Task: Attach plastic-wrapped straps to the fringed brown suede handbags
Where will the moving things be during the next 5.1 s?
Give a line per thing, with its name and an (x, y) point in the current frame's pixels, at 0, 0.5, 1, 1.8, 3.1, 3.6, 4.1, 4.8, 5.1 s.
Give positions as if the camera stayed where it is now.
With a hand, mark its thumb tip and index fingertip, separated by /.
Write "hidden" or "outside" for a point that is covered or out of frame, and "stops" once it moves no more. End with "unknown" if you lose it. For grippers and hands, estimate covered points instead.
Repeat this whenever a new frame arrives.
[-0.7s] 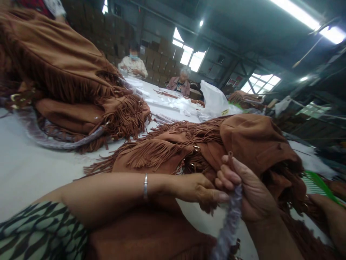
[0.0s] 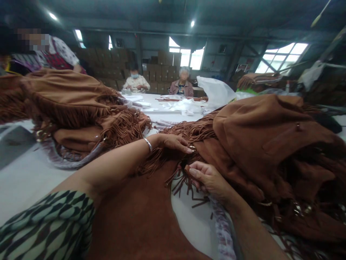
plastic-wrapped brown strap: (223, 230) (220, 228) (209, 227) (203, 238) (168, 235) (171, 234) (185, 233) stops
fringed brown suede handbag: (138, 209) (122, 225) (117, 240) (112, 251) (110, 242) (111, 239) (111, 245) (112, 249) (112, 249)
left hand: (192, 153)/(188, 154) (182, 170)/(177, 161) (182, 181)/(171, 163) (174, 196)/(174, 179) (173, 189)/(175, 178) (178, 182)/(173, 174) (173, 177)/(172, 172) (172, 178)/(173, 171) (173, 176)/(173, 169)
right hand: (188, 167)/(190, 174) (194, 162)/(194, 168) (184, 166)/(186, 171) (174, 178)/(181, 182) (176, 174)/(183, 179) (178, 169)/(185, 181) (178, 177)/(186, 186) (174, 183)/(181, 181) (177, 181)/(183, 179)

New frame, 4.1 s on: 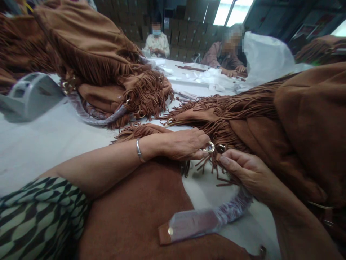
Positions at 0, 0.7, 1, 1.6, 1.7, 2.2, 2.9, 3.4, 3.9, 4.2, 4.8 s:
plastic-wrapped brown strap: (223, 214) (220, 214) (219, 214) (217, 213) (217, 213) (204, 205) (204, 206) (211, 209) (202, 201) (196, 196) (209, 204)
left hand: (208, 155)/(204, 150) (203, 156)/(204, 148) (205, 154)/(204, 147) (204, 153)/(205, 148) (204, 153)/(206, 147) (201, 153)/(205, 148) (205, 159)/(203, 155) (204, 160)/(203, 156) (201, 157)/(200, 155) (202, 156)/(202, 154) (214, 167)/(201, 155)
right hand: (219, 156)/(224, 168) (211, 162)/(218, 161) (213, 160)/(220, 159) (212, 162)/(218, 162) (211, 161)/(218, 161) (213, 157)/(222, 157) (216, 160)/(227, 157) (212, 165)/(216, 171) (214, 155)/(215, 162) (215, 150)/(216, 157) (219, 155)/(222, 163)

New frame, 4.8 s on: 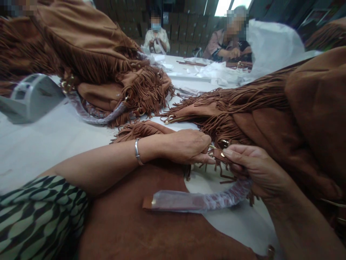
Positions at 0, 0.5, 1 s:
plastic-wrapped brown strap: (212, 201) (215, 203) (205, 196)
fringed brown suede handbag: (141, 196) (139, 204) (141, 195)
left hand: (216, 163)/(203, 151) (208, 173)/(206, 164) (208, 151)/(203, 145)
right hand: (222, 150)/(225, 158) (215, 159)/(222, 166) (224, 145)/(223, 153)

